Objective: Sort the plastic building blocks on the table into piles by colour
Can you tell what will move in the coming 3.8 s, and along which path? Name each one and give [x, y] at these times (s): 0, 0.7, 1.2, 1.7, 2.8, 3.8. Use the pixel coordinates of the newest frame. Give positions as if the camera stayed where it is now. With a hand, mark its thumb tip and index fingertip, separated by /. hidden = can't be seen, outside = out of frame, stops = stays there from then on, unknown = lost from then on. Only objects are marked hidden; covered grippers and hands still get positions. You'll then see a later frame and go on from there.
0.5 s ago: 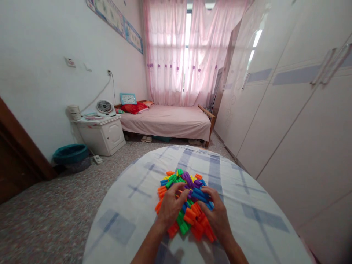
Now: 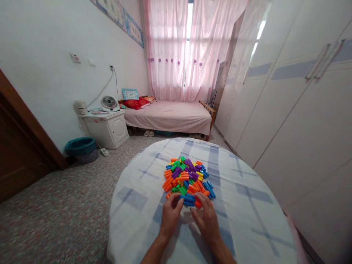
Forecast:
blue tube block: [189, 200] [184, 206] [180, 203] [178, 205] hidden hidden
orange tube block: [197, 198] [200, 202] [197, 203] [191, 208] [184, 208] [183, 206]
left hand: [183, 200]/[183, 196] [185, 211]/[183, 198] [176, 207]/[179, 196] [183, 208]/[180, 196] [186, 213]/[186, 203] [182, 210]/[186, 202]
right hand: [194, 207]/[196, 195] [204, 207]/[202, 200] [206, 207]/[202, 200] [198, 211]/[198, 200] [201, 209]/[200, 201] [194, 218]/[193, 203]

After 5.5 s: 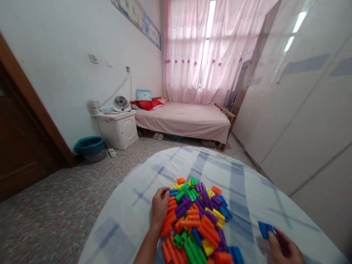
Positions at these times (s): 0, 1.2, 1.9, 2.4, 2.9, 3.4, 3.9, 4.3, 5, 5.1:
blue tube block: hidden [225, 208] [225, 208] [229, 212] [227, 213] [226, 212] [272, 224] [259, 216] stops
blue tube block: hidden hidden hidden hidden hidden hidden [223, 219] [223, 219] [228, 220] [233, 221]

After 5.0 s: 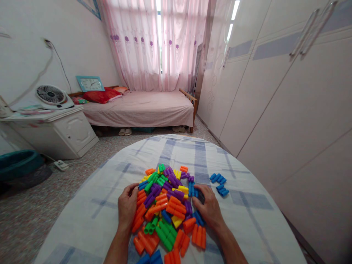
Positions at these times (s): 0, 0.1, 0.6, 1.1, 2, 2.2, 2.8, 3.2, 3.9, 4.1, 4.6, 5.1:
blue tube block: [193, 191] [196, 190] [230, 189] [218, 181] stops
blue tube block: [199, 218] [199, 218] [199, 218] [199, 218] [214, 188] [228, 186] [214, 184] [210, 194] stops
blue tube block: [167, 216] [167, 216] [167, 216] [167, 216] [167, 216] [167, 216] [167, 216] [167, 216] [163, 221] [166, 213] [227, 182] [224, 191]
right hand: [196, 197]/[193, 188] [199, 194]/[197, 187] [226, 186]/[227, 184] [203, 202]/[200, 196] [213, 191]/[212, 185] [224, 185]/[227, 179] [209, 183]/[214, 174] [175, 193]/[172, 184] [168, 225]/[165, 215] [173, 217]/[168, 212] [225, 185]/[228, 182] [219, 187]/[223, 181]

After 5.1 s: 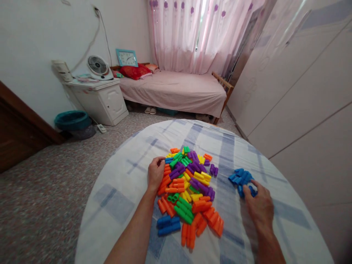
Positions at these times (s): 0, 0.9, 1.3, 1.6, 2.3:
blue tube block: [168, 224] [180, 210] [257, 194] [261, 196] [262, 201]
blue tube block: [252, 191] [260, 197] hidden hidden hidden
orange tube block: [202, 205] [202, 205] [202, 205] [202, 205] [217, 202]
right hand: [246, 185]/[252, 181] [180, 217]/[180, 202] [250, 186]/[256, 182] [254, 186]/[259, 181] [218, 190]/[213, 186]

